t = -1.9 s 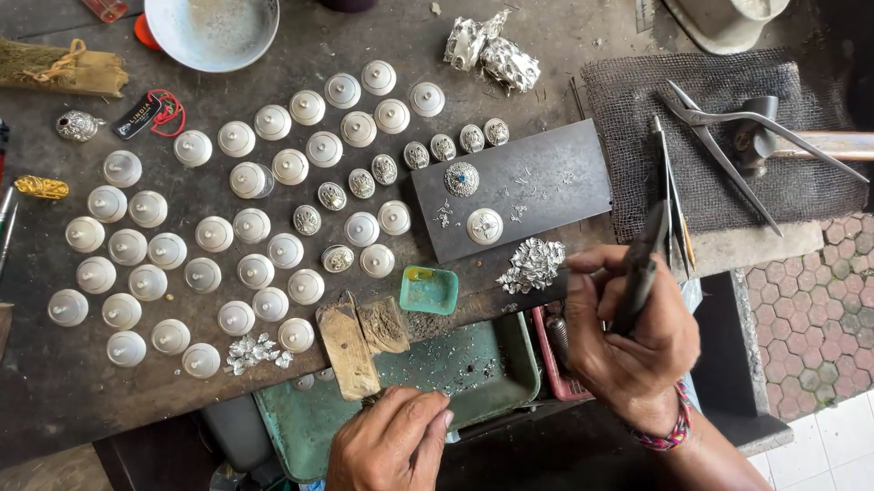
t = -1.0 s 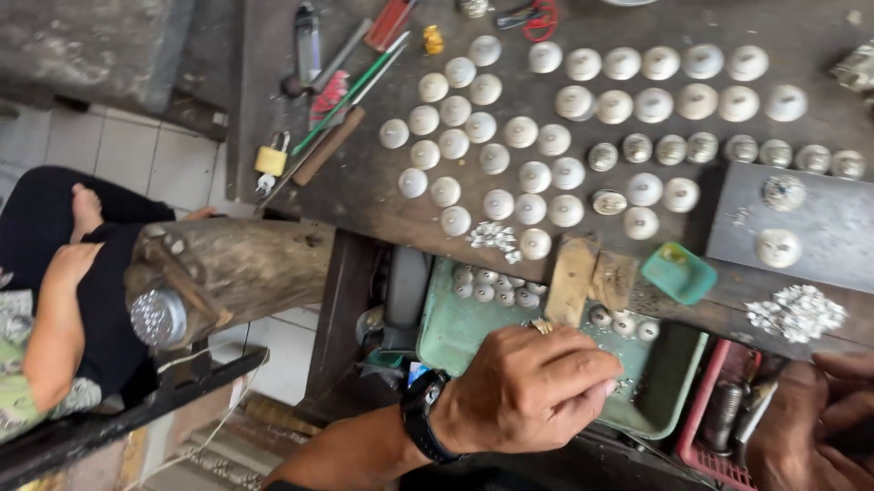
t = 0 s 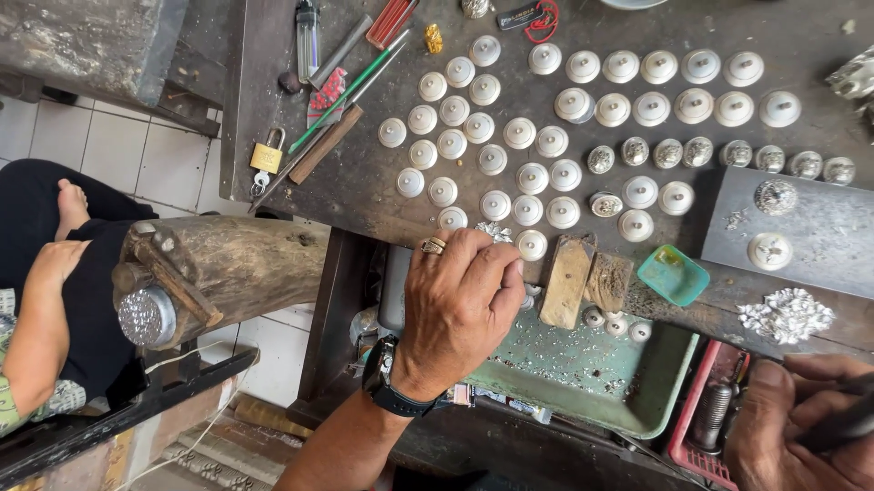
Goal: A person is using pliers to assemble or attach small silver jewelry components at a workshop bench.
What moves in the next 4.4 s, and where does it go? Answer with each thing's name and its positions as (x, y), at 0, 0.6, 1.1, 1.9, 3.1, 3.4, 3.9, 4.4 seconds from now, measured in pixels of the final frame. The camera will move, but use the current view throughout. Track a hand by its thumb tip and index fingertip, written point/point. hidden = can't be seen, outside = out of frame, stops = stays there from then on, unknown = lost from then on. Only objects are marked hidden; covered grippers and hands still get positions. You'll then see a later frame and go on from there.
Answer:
dark metal pliers: (844, 420) (766, 437) (726, 423) (668, 403) (596, 409) (597, 409) (656, 422) (705, 453)
tiny silver leaf piece: hidden (608, 373) (653, 423) (609, 394) (566, 366) (567, 364) (585, 377) (619, 418)
left hand: (509, 261)/(513, 260) (596, 366)/(591, 371) (646, 418)/(642, 420) (601, 390)/(598, 396) (562, 364)/(549, 373) (562, 364)/(552, 374) (581, 374)/(574, 386) (613, 414)/(606, 421)
right hand: (776, 361)/(794, 368) (691, 415)/(726, 471) (658, 432)/(700, 470) (648, 446)/(649, 464) (596, 442)/(577, 437) (595, 442)/(581, 438) (618, 439)/(634, 460) (631, 429)/(668, 474)

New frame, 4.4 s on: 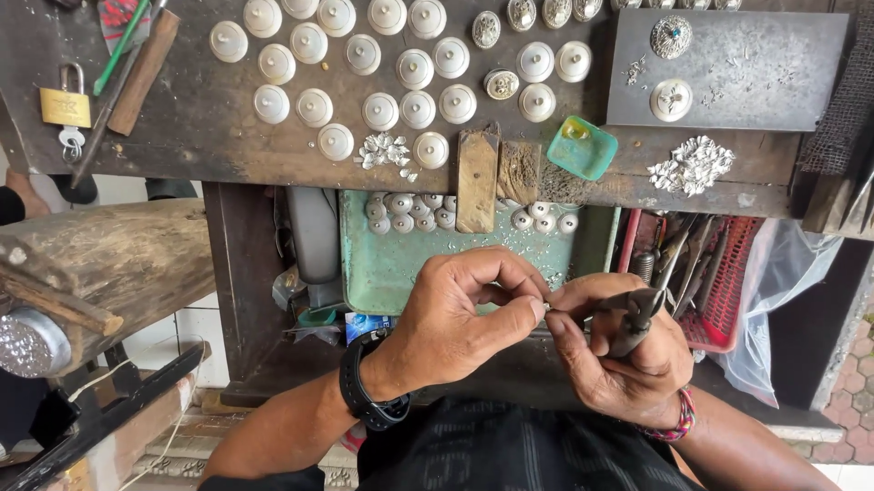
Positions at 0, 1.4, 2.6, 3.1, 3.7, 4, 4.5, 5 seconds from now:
dark metal pliers: (631, 316) (526, 305) (533, 305) (629, 324) (640, 278) (638, 266) (642, 275) (525, 312)
tiny silver leaf piece: (546, 306) (486, 264) (484, 265) (558, 311) (566, 305) (567, 301) (552, 302) (483, 270)
left hand: (538, 303)/(533, 312) (480, 265)/(475, 275) (478, 263)/(471, 274) (546, 308)/(544, 312) (563, 299)/(553, 303) (563, 296)/(554, 306) (544, 301)/(539, 305) (476, 270)/(470, 281)
right hand: (561, 313)/(600, 345) (532, 339)/(510, 336) (534, 338)/(526, 341) (564, 321)/(612, 315) (578, 306)/(606, 333) (580, 307)/(626, 330) (568, 313)/(619, 337) (530, 350)/(509, 345)

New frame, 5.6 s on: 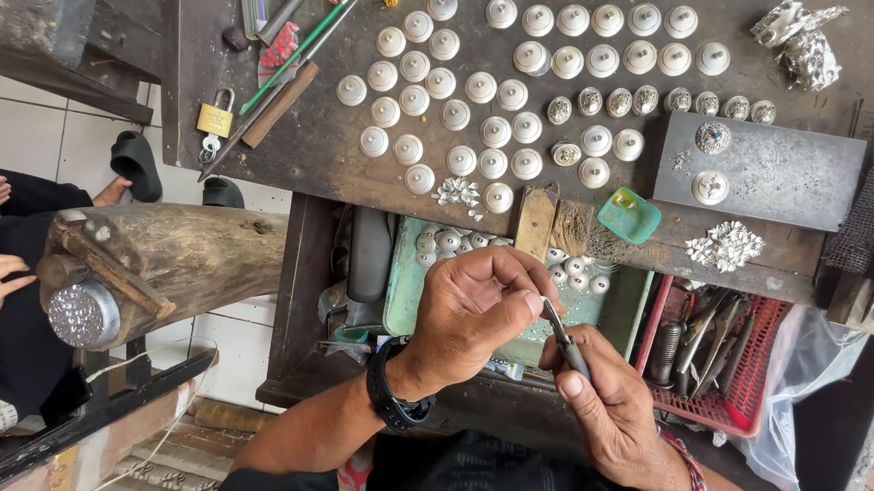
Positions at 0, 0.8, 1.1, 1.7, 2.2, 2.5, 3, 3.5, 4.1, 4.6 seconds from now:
dark metal pliers: (567, 346) (569, 346) (671, 364) (672, 335) (675, 356) (669, 375) (603, 348) (566, 347) (566, 348) (603, 353)
tiny silver leaf piece: (542, 299) (546, 298) (590, 337) (599, 351) (612, 343) (600, 347) (564, 315) (545, 302) (544, 301) (554, 304)
left hand: (540, 298)/(527, 307) (542, 298)/(533, 310) (582, 334)/(579, 338) (594, 350)/(596, 356) (608, 341)/(604, 339) (596, 345)/(593, 347) (559, 314)/(559, 319) (539, 302)/(534, 308) (540, 302)/(532, 308) (550, 305)/(548, 312)
right hand: (570, 377)/(554, 385) (570, 376)/(556, 380) (610, 366)/(638, 396) (609, 358)/(643, 389) (623, 351)/(648, 369) (612, 355)/(645, 367) (597, 382)/(591, 398) (568, 380)/(553, 388) (566, 375)/(547, 375) (585, 372)/(586, 378)

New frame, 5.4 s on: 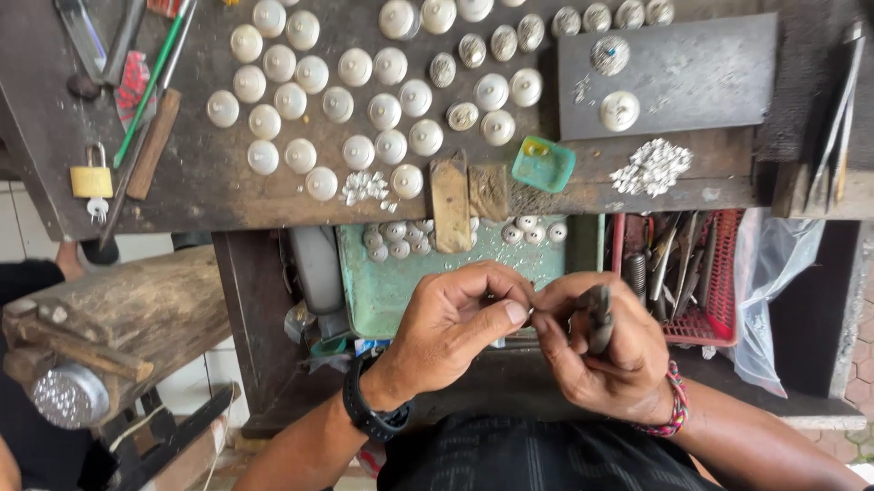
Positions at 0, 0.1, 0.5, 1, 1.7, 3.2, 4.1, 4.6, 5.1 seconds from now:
dark metal pliers: (598, 316) (589, 328) (700, 245) (762, 173) (627, 256) (597, 331) (567, 357) (591, 350) (587, 351)
left hand: (520, 305)/(527, 315) (523, 305)/(530, 315) (540, 298)/(536, 285) (543, 288)/(543, 281) (451, 264)/(459, 260) (491, 308)/(496, 300) (530, 319)/(540, 319) (527, 329)/(534, 327) (518, 326)/(522, 327)
right hand: (539, 315)/(571, 325) (546, 319)/(583, 332) (646, 240)/(687, 252) (714, 166)/(717, 169) (572, 239)/(600, 294) (541, 322)/(595, 332) (553, 367)/(585, 363) (547, 342)/(583, 359) (534, 340)/(556, 349)

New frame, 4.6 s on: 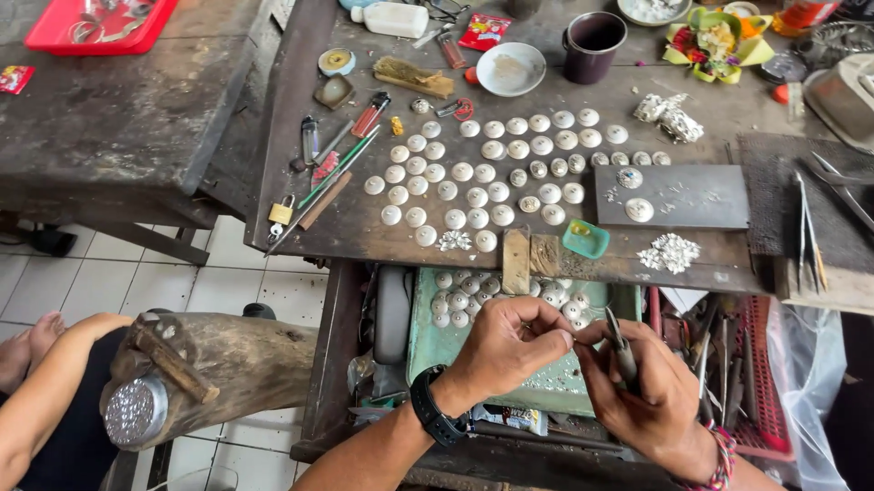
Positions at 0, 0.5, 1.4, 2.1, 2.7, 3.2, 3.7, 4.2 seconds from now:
dark metal pliers: (620, 351) (616, 348) (553, 333) (550, 334) (552, 335) (558, 335) (601, 300) (610, 347)
tiny silver leaf piece: (574, 338) (566, 335) (516, 287) (516, 287) (518, 287) (519, 286) (559, 320) (563, 331)
left hand: (569, 339)/(574, 338) (561, 337)/(564, 339) (511, 288)/(510, 292) (513, 288)/(509, 293) (515, 288)/(510, 294) (516, 287)/(514, 292) (547, 327)/(545, 329) (555, 323)/(559, 333)
right hand: (584, 346)/(613, 358) (574, 342)/(592, 345) (556, 355)/(537, 358) (548, 354)/(533, 352) (549, 355)/(542, 365) (555, 353)/(550, 366) (569, 321)/(599, 347) (569, 339)/(600, 359)

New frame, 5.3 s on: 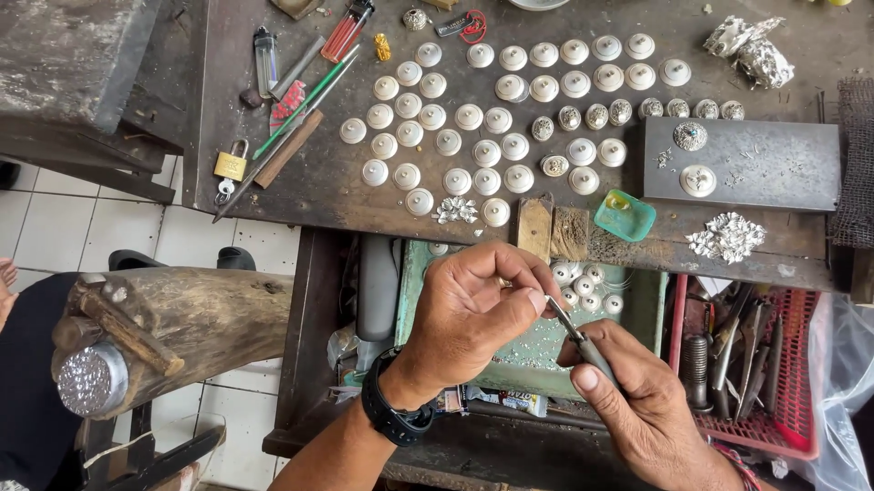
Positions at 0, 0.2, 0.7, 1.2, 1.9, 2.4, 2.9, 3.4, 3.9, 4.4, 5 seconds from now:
dark metal pliers: (583, 345) (582, 345) (583, 346) (678, 383) (683, 350) (668, 339) (584, 348) (583, 349) (583, 349) (587, 352) (682, 372)
tiny silver leaf piece: (546, 297) (545, 297) (546, 299) (601, 344) (618, 351) (600, 336) (550, 304) (548, 304) (547, 305) (551, 307) (611, 354)
left hand: (543, 296)/(536, 301) (544, 295)/(533, 302) (543, 297)/(534, 305) (592, 340)/(591, 344) (614, 349)/(607, 355) (594, 340)/(590, 345) (546, 308)/(541, 317) (547, 309)/(535, 315) (548, 310)/(536, 315) (550, 312)/(540, 316) (605, 355)/(601, 358)
right hand: (580, 370)/(561, 371) (579, 370)/(570, 378) (579, 371)/(598, 394) (610, 368)/(658, 388) (633, 356)/(671, 391) (627, 359)/(651, 391) (590, 378)/(558, 372) (590, 378)/(561, 376) (589, 378)/(563, 379) (589, 378)/(596, 396) (626, 364)/(662, 394)

